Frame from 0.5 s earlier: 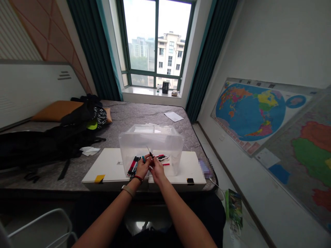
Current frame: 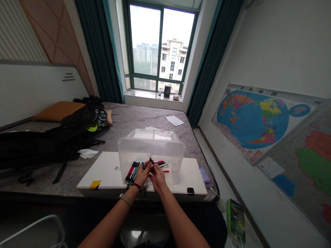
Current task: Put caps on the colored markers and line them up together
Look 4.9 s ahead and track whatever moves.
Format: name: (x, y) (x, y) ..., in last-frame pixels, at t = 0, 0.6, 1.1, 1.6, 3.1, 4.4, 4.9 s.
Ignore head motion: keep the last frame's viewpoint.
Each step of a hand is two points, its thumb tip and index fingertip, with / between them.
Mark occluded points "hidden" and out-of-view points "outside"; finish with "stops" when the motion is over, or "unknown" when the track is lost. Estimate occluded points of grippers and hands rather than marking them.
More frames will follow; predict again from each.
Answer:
black pen section with thin refill: (151, 160) (150, 159) (152, 162) (153, 163) (148, 162) (143, 163) (144, 163)
left hand: (152, 163)/(152, 161) (153, 163)/(152, 161) (154, 163)/(156, 162) (149, 162)/(147, 159) (150, 167)/(154, 165) (147, 168)/(150, 163) (148, 168)/(151, 164)
right hand: (155, 164)/(154, 166) (154, 165)/(154, 166) (156, 165)/(153, 166) (156, 166)/(155, 167) (151, 169)/(150, 165) (160, 163)/(159, 163) (162, 164)/(161, 163)

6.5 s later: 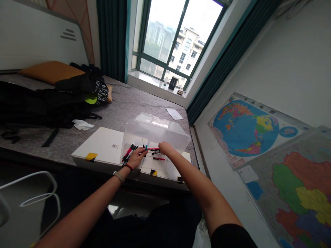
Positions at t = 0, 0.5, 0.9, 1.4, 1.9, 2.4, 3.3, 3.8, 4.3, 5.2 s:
teal marker: (146, 147) (145, 148) (141, 144) (138, 145) (139, 146) (142, 147) (148, 148) (140, 147) (138, 147) (145, 153)
black pen section with thin refill: (143, 146) (144, 145) (139, 141) (136, 143) (136, 142) (139, 143) (138, 143) (137, 143) (135, 144) hidden
left hand: (148, 151)/(150, 149) (149, 151)/(150, 148) (143, 148)/(146, 144) (140, 149)/(143, 146) (140, 150)/(144, 146) (144, 150)/(146, 147) (151, 150)/(151, 152) (143, 149)/(144, 148) (140, 151)/(142, 150) (145, 155)/(147, 155)
right hand: (162, 149)/(160, 149) (160, 140)/(158, 140) (154, 144)/(151, 144) (146, 148)/(144, 147) (143, 147)/(141, 147) (151, 142)/(150, 141) (152, 146)/(148, 143) (147, 151)/(146, 149) (146, 149)/(145, 148) (149, 151)/(146, 150)

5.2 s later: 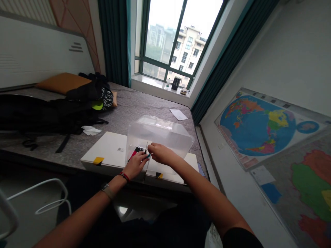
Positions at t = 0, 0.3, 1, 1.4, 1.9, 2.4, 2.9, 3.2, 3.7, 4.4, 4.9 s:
teal marker: (148, 156) (149, 154) (154, 154) (149, 150) (150, 154) (151, 154) (150, 153) (150, 152) (152, 154) (153, 157) (156, 156)
left hand: (149, 158)/(150, 158) (150, 157)/(152, 157) (156, 156)/(158, 156) (150, 153)/(149, 155) (149, 156)/(150, 157) (150, 158)/(152, 158) (150, 156)/(152, 155) (148, 155)/(150, 154) (149, 156)/(151, 155) (150, 158)/(152, 157) (156, 158)/(154, 152)
right hand: (153, 154)/(149, 153) (155, 151)/(154, 150) (160, 148)/(159, 148) (160, 154)/(158, 153) (160, 154)/(158, 156) (154, 159)/(154, 156) (157, 143)/(157, 147) (160, 152)/(159, 149) (159, 151)/(160, 150) (162, 155)/(160, 162) (165, 156)/(163, 157)

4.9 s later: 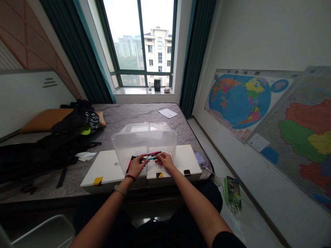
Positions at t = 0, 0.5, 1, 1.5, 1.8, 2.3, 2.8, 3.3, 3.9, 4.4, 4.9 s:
teal marker: (149, 158) (147, 153) (146, 156) (147, 157) (147, 159) (144, 158) (141, 157) (143, 159) (141, 152) (138, 158) (138, 156)
left hand: (149, 160)/(147, 155) (151, 152)/(151, 154) (149, 156)/(150, 156) (148, 158)/(150, 157) (148, 158)/(150, 158) (145, 157)/(146, 157) (143, 158)/(146, 154) (144, 157)/(145, 153) (142, 153)/(143, 150) (139, 156)/(141, 153) (139, 156)/(140, 154)
right hand: (157, 155)/(158, 157) (156, 159)/(157, 157) (155, 158)/(156, 158) (153, 159)/(154, 160) (153, 160)/(155, 160) (153, 159)/(153, 159) (155, 157)/(155, 159) (156, 157)/(156, 160) (154, 157)/(154, 159) (155, 153)/(154, 154) (153, 155)/(153, 156)

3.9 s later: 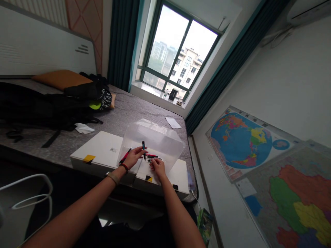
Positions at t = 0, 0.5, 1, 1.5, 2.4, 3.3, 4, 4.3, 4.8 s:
teal marker: (144, 149) (139, 154) (139, 152) (141, 156) (138, 155) (140, 154) (148, 156) stops
left hand: (145, 151)/(147, 148) (140, 152)/(142, 150) (140, 152)/(142, 151) (141, 154)/(144, 154) (139, 153)/(141, 153) (146, 156)/(144, 155) (151, 157)/(152, 156) stops
right hand: (153, 159)/(151, 161) (154, 156)/(152, 156) (150, 157)/(150, 158) (160, 154)/(158, 154) (143, 154)/(144, 155) (148, 155)/(149, 154) (152, 156)/(151, 157) (155, 153)/(154, 153) (157, 155)/(156, 155)

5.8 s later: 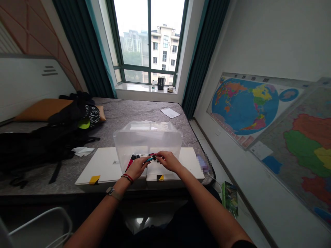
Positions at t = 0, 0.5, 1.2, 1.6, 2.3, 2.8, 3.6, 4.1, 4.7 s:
teal marker: (150, 159) (151, 159) (153, 160) (153, 161) (156, 161) (156, 159) (157, 165) stops
left hand: (150, 162)/(153, 157) (151, 162)/(154, 157) (152, 162)/(155, 160) (154, 163)/(155, 164) (155, 164)/(158, 161) (155, 161)/(158, 163) (156, 167)/(158, 165) stops
right hand: (157, 157)/(156, 158) (156, 156)/(157, 161) (159, 157)/(159, 160) (159, 156)/(158, 163) (160, 157)/(155, 159) (163, 154)/(157, 155) (161, 161)/(162, 168) (162, 162)/(164, 170) (162, 163)/(164, 170)

